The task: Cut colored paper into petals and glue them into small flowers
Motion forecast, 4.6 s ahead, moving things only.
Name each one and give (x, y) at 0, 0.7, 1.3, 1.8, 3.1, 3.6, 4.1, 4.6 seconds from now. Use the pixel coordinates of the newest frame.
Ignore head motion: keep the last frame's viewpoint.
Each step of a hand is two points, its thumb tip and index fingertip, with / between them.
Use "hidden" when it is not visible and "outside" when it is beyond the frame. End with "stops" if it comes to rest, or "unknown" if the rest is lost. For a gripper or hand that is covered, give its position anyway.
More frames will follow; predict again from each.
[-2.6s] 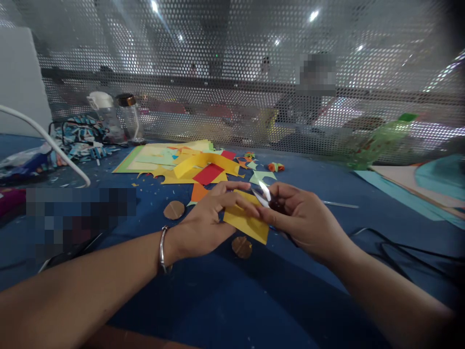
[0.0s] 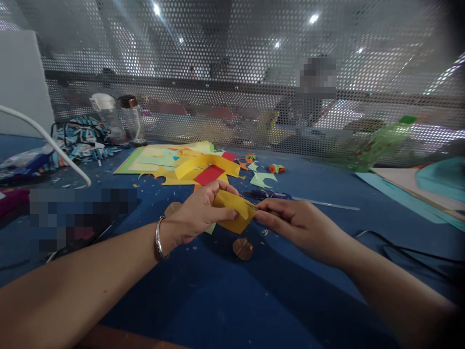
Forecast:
yellow paper piece: (235, 211) (235, 213) (235, 215) (235, 219) (237, 224) (238, 227) (239, 231) (239, 232)
left hand: (244, 216)/(235, 195) (248, 214)/(240, 206) (249, 218)/(238, 207) (252, 211)/(244, 211) (254, 215)/(246, 214) (254, 217)/(247, 216) (257, 221)/(247, 220) (255, 218)/(248, 219)
right hand: (253, 214)/(256, 226) (253, 213)/(255, 226) (251, 216)/(257, 229) (250, 216)/(259, 230) (249, 219)/(258, 232) stops

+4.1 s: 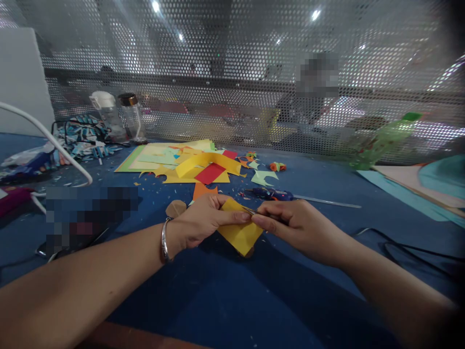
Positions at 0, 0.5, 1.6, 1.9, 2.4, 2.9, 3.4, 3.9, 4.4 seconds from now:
yellow paper piece: (240, 228) (241, 229) (245, 232) (247, 234) (248, 239) (249, 244) (248, 243) (250, 244) (252, 247)
left hand: (259, 218)/(249, 217) (257, 215)/(250, 216) (257, 218)/(250, 222) (259, 220)/(251, 224) (260, 224)/(254, 229) (260, 228)/(254, 234) (261, 226)/(254, 235) (262, 226)/(251, 238) (262, 231)/(250, 241)
right hand: (249, 219)/(258, 232) (250, 219)/(257, 231) (250, 221)/(262, 232) (249, 222)/(264, 234) (249, 223)/(267, 236) (249, 226)/(265, 240) stops

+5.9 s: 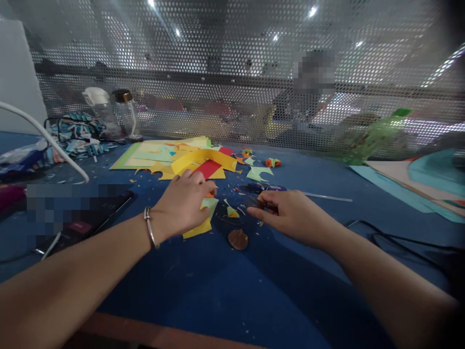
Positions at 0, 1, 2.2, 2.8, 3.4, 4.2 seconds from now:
thin yellow paper strip: hidden hidden (231, 215) (241, 191) (244, 193) hidden
left hand: (209, 208)/(214, 201) (231, 216)/(232, 218) (228, 231)/(243, 226) (241, 200)/(234, 193) (241, 201)/(238, 197) (247, 207)/(242, 206)
right hand: (249, 208)/(266, 217) (258, 216)/(271, 220) (247, 229)/(254, 237) (243, 218)/(235, 217) (233, 223)/(230, 228) (240, 203)/(236, 201)

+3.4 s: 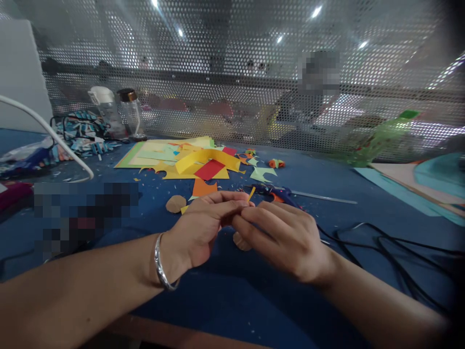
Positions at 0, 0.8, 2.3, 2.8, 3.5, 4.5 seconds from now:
thin yellow paper strip: (252, 193) hidden (248, 203) (251, 203) (251, 204) (250, 210)
left hand: (250, 201)/(246, 197) (255, 207)/(249, 206) (259, 212)/(251, 214) (264, 213)/(254, 219) (265, 211)/(253, 219) (253, 227)/(250, 224)
right hand: (242, 222)/(238, 227) (247, 203)/(244, 201) (252, 196)/(249, 201) (255, 193)/(253, 206) (253, 196)/(249, 202) (251, 200)/(250, 210)

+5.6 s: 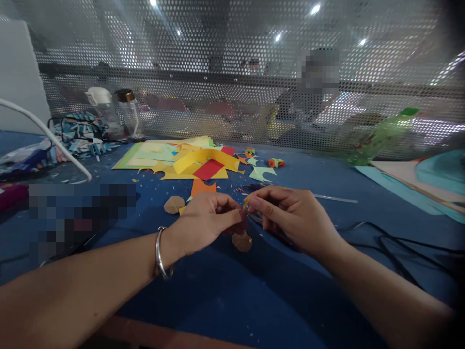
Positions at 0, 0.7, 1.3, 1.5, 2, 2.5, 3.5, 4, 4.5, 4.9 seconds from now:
thin yellow paper strip: (246, 207) (245, 211) (248, 218) (251, 235) hidden hidden (249, 208) (247, 203) (245, 198) (246, 199)
left hand: (255, 218)/(248, 220) (249, 221)/(247, 226) (252, 234)/(248, 236) (249, 235)/(246, 237) (235, 196)/(233, 196) (236, 199)/(234, 196) (249, 216)/(248, 216) (243, 205)/(240, 201) (244, 198)/(237, 193) (242, 197)/(238, 193)
right hand: (247, 198)/(246, 208) (244, 203)/(244, 210) (246, 202)/(248, 210) (247, 202)/(250, 212) (251, 230)/(249, 234) (248, 222)/(249, 227) (249, 206)/(251, 211) (248, 199)/(247, 199) (245, 201)/(246, 203) (244, 204)/(245, 203)

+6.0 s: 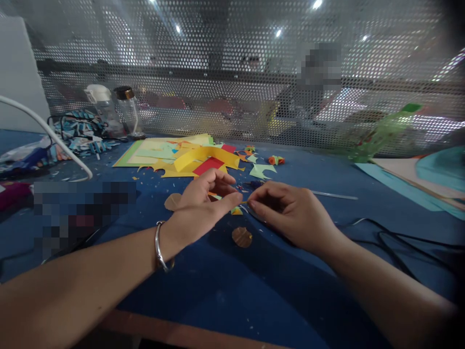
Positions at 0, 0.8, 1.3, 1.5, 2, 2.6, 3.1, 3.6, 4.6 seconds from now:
thin yellow paper strip: (244, 203) (231, 186) (234, 188) (235, 189) (236, 190) (236, 191) (233, 190) hidden hidden
left hand: (244, 196)/(236, 186) (235, 189)/(228, 184) (236, 190)/(232, 186) (237, 193)/(233, 187) (238, 194)/(234, 189) (238, 195)/(236, 190) (236, 193)/(233, 188) (245, 201)/(242, 195) (245, 212)/(242, 206)
right hand: (249, 202)/(249, 209) (270, 213)/(275, 219) (299, 227)/(299, 230) (296, 220)/(299, 224) (297, 223)/(299, 228) (289, 215)/(288, 218) (274, 211)/(279, 212) (263, 214)/(265, 215) (264, 220)/(265, 223)

